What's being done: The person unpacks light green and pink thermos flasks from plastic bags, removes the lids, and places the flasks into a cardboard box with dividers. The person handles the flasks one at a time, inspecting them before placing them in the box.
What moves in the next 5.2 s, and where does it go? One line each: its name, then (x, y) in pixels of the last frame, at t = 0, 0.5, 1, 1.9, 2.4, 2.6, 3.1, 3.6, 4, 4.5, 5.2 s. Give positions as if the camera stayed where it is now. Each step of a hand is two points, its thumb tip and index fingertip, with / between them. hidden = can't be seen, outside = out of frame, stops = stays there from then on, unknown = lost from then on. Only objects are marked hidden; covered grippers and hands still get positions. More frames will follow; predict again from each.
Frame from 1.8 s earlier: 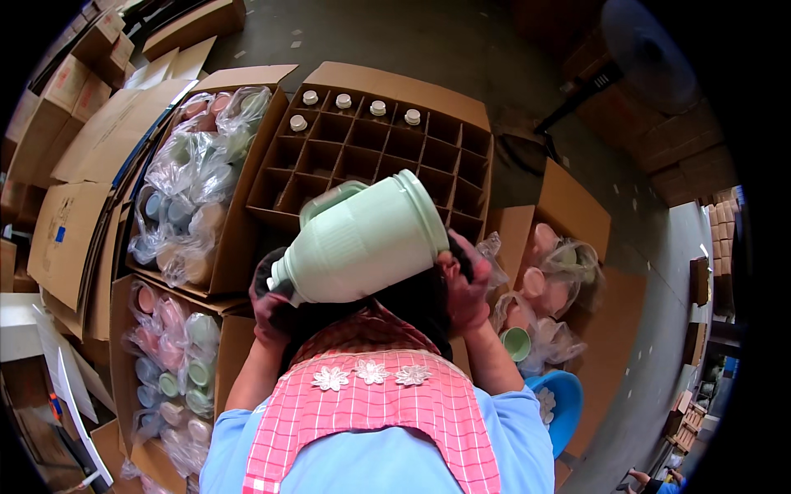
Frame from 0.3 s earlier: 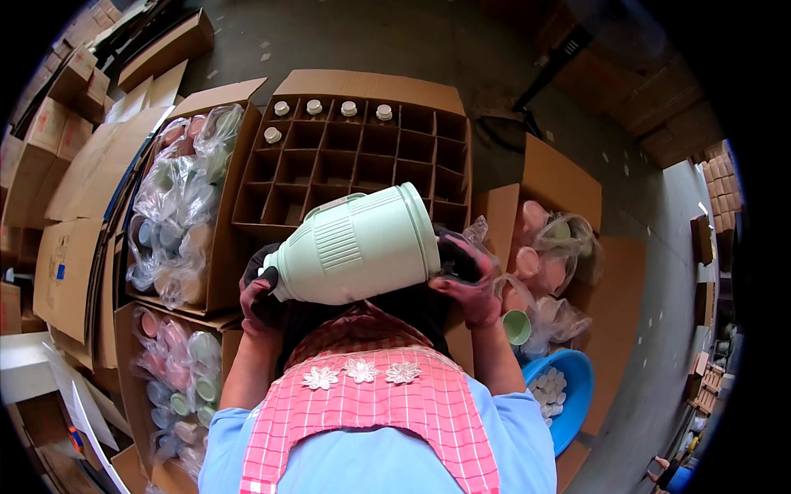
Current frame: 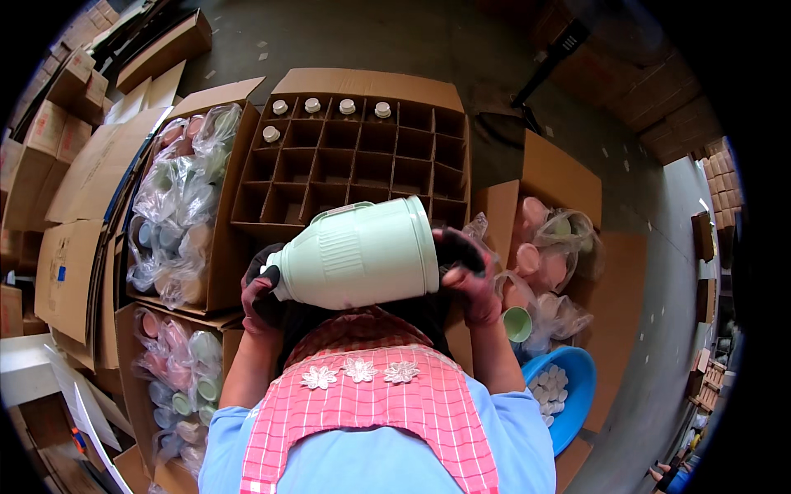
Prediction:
light green thermos flask: (358, 256) (358, 257) (355, 255) (360, 260) (367, 265) (379, 267) (380, 260) (379, 256) (372, 261) (378, 254) (379, 314)
left hand: (265, 277)/(282, 247) (291, 295)/(273, 247) (260, 269)/(286, 250) (269, 279)/(294, 247) (268, 270)/(300, 246) (310, 313)/(285, 251) (306, 309)/(286, 245) (282, 295)/(287, 244) (262, 258)/(299, 243) (290, 311)/(268, 230) (328, 315)/(300, 239)
right hand: (440, 263)/(441, 231) (444, 247)/(438, 232) (427, 287)/(429, 234) (435, 236)/(439, 216) (450, 260)/(441, 236) (456, 232)/(442, 230) (456, 232)/(448, 229) (463, 230)/(454, 229) (453, 267)/(447, 243) (490, 227)/(466, 211) (412, 234)/(391, 230)

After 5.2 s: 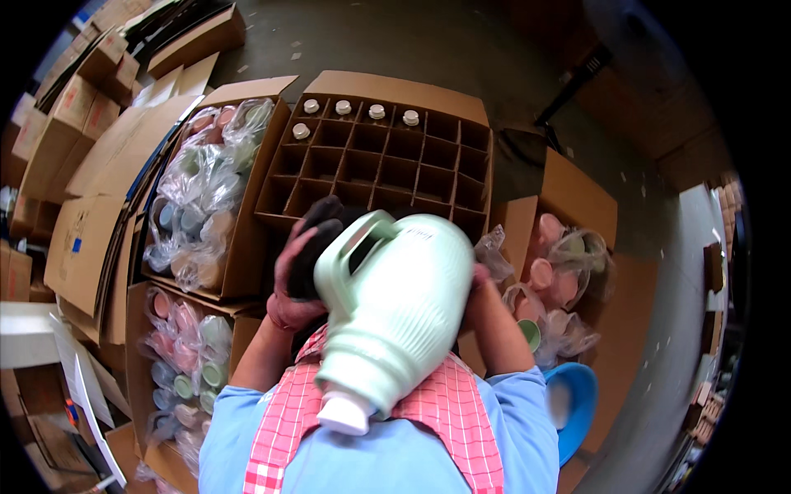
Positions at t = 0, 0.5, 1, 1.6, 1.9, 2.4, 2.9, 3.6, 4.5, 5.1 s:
light green thermos flask: (395, 311) (364, 312) (394, 275) (413, 298) (403, 302) (411, 293) (409, 293) (387, 296) (398, 296) (399, 259)
light green cup lid: (528, 335) (528, 335) hidden hidden hidden (520, 336) (534, 317) (463, 306) (462, 280) (470, 286)
left hand: (351, 301)/(333, 225) (338, 246)/(340, 233) (365, 242)/(360, 230) (396, 264)/(398, 249) (389, 269)/(394, 251) (384, 255)/(386, 240) (388, 256)/(392, 242) (379, 266)/(380, 247) (395, 260)/(395, 242) (404, 248)/(431, 230)
right hand: (434, 237)/(415, 232) (443, 278)/(436, 271) (515, 327)/(538, 317) (447, 273)/(448, 258) (428, 293)/(433, 258) (529, 310)/(538, 301) (563, 315)/(539, 302) (499, 220)/(492, 208) (475, 314)/(487, 245) (492, 277)/(479, 241)

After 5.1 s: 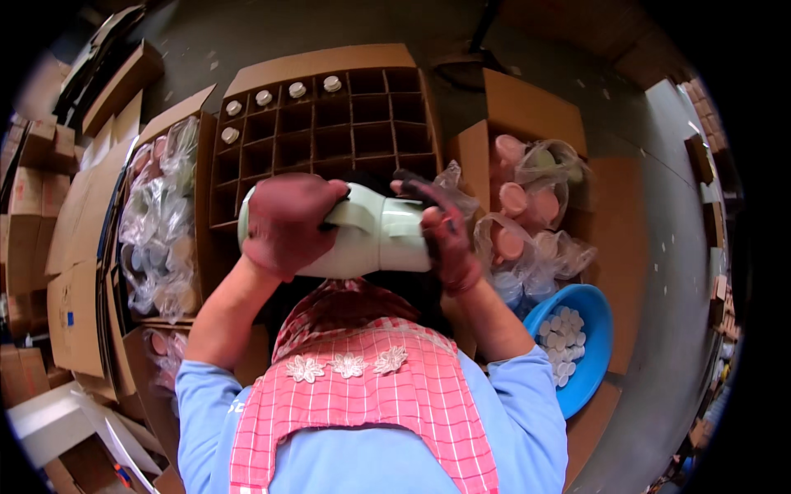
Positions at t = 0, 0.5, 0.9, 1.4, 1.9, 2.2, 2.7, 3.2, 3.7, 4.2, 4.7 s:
light green thermos flask: (324, 231) (304, 192) (295, 201) (290, 213) (292, 230) (292, 230) (292, 230) (292, 230) (315, 224) (559, 176) (578, 215)
light green cup lid: (405, 235) (391, 244) (376, 243) (320, 286) hidden hidden hidden hidden hidden hidden hidden
clear plastic bag: (452, 191) (452, 191) (452, 191) (436, 205) (413, 150) (348, 111) (279, 104) (260, 187) (309, 215) (560, 169) (584, 212)
left hand: (323, 218)/(342, 190) (313, 211)/(340, 190) (296, 209)/(320, 192) (308, 270)/(324, 266) (236, 279)/(234, 241) (297, 170)/(273, 121) (285, 131)/(279, 123) (249, 290)/(237, 270) (299, 352)/(295, 332) (259, 271)/(260, 235) (284, 265)/(284, 235)
right hand: (424, 217)/(405, 184) (428, 212)/(380, 221) (383, 233)/(361, 218) (446, 209)/(464, 189) (464, 102)/(441, 100) (377, 40)/(361, 41) (287, 150)/(293, 142) (375, 223)/(355, 216) (302, 292)/(291, 280) (572, 197)/(581, 196) (546, 239)/(552, 241)

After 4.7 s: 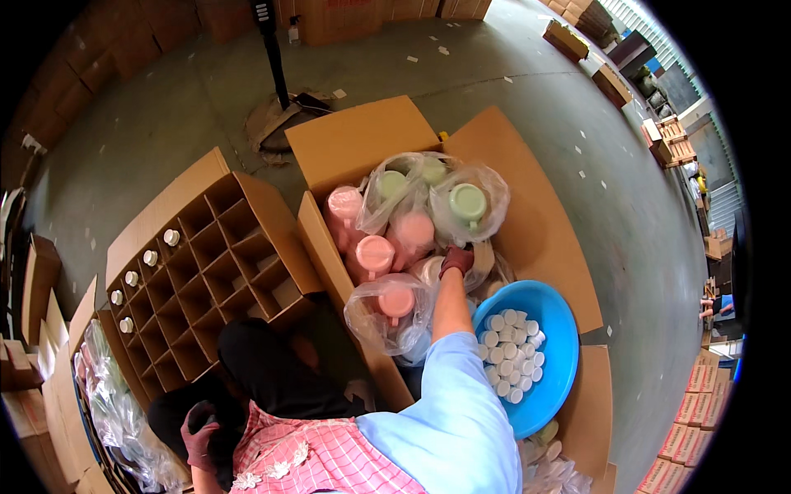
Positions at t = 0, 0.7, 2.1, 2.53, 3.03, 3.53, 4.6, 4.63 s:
light green thermos shell: (430, 172) (434, 172) (174, 388) (201, 410) (201, 409) (197, 413) (170, 388) (167, 387)
clear plastic bag: (433, 169) (437, 170) (175, 417) (96, 374) (203, 401) stops
light green cup lid: hidden hidden hidden (239, 457) (234, 458) (210, 470) (216, 459) (216, 459)
green ring-shaped thermos base: hidden hidden hidden (167, 392) (169, 384) (178, 384) (161, 351) (158, 351)
left hand: (216, 428)/(203, 404) (237, 435)/(226, 419) (141, 405)/(153, 379) (147, 428)/(153, 402) (165, 414)/(149, 399) (227, 484)/(173, 465) (158, 440)/(151, 431) (157, 441)/(151, 432)
right hand: (449, 248)/(458, 244) (433, 175)/(442, 160) (217, 469)/(178, 425) (103, 324)/(104, 307) (176, 351)/(166, 325) (181, 335)/(180, 328) (162, 325)/(145, 335) (163, 307)/(145, 322)

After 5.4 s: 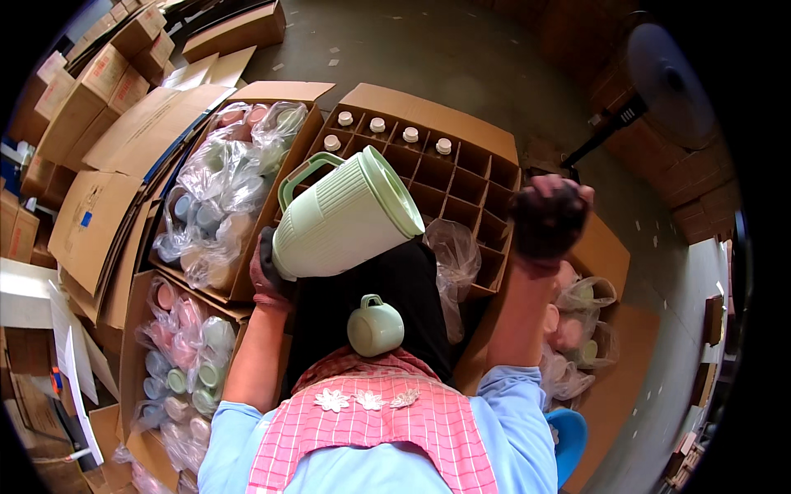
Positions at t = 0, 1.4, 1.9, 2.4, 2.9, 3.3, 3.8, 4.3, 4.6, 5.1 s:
light green thermos shell: (344, 219) (346, 237) (348, 231) (347, 269) (340, 283) (343, 269) (318, 254) (307, 237) (329, 227) (332, 208)
green ring-shaped thermos base: (393, 190) (412, 228) (409, 219) (409, 257) (400, 268) (407, 252) (345, 231) (366, 215) (394, 207) (392, 193)
left hand: (279, 240)/(289, 237) (283, 258)/(259, 236) (277, 251)/(267, 232) (271, 285)/(264, 266) (261, 296)/(269, 279) (274, 298)/(266, 268) (264, 270)/(287, 253) (235, 272)/(245, 248) (249, 259)/(248, 235) (264, 233)/(262, 215)
right hand: (580, 190)/(568, 207) (441, 184)/(413, 179) (495, 283)/(457, 272) (485, 298)/(460, 282) (395, 274)/(386, 251) (413, 230)/(401, 219) (365, 291)/(354, 278) (387, 229)/(378, 217) (383, 200)/(380, 188) (391, 206)/(395, 181)

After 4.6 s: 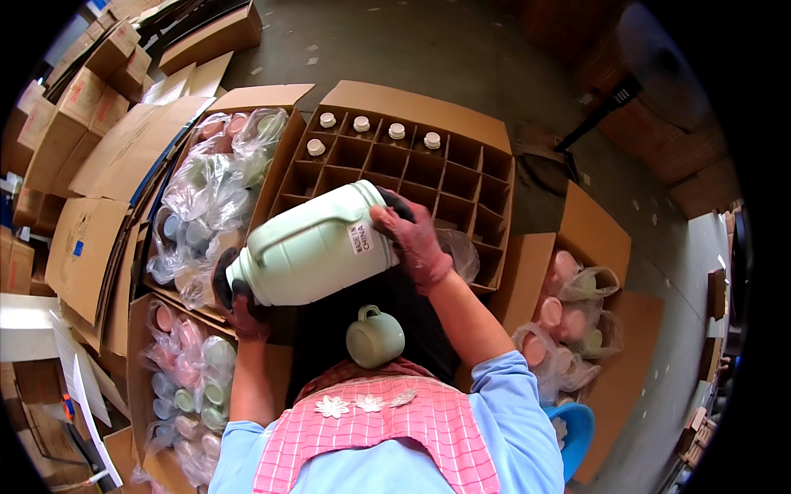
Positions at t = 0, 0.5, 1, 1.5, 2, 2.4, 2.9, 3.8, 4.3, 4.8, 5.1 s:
light green thermos shell: (315, 247) (318, 225) (333, 204) (289, 196) (319, 208) (301, 227) (311, 243) (325, 321) (402, 301) (423, 302) (413, 316)
green ring-shaped thermos base: (381, 222) (378, 207) (391, 189) (441, 178) (473, 212) stops
silver glass liner with white stopper: (431, 143) (431, 143) (431, 143) (431, 143) (431, 143) (429, 141) (433, 276) (367, 323) (348, 305) (390, 312) (360, 323)
left hand: (238, 286)/(235, 260) (251, 255)/(248, 236) (257, 230)/(259, 212) (250, 214)/(268, 208) (261, 212)/(280, 202) (245, 235)/(261, 225) (234, 231)/(257, 215) (252, 294)/(274, 291) (372, 360)/(292, 269) (405, 365)/(317, 259) (380, 366)/(322, 269)
right hand: (369, 216)/(365, 201) (378, 221)/(381, 191) (394, 185)/(393, 180) (439, 217)/(448, 205) (437, 159)/(448, 144) (436, 148)/(446, 122) (485, 245)/(422, 178) (389, 358)/(395, 310) (475, 294)/(446, 281) (471, 287)/(443, 279) (477, 284)/(449, 278)

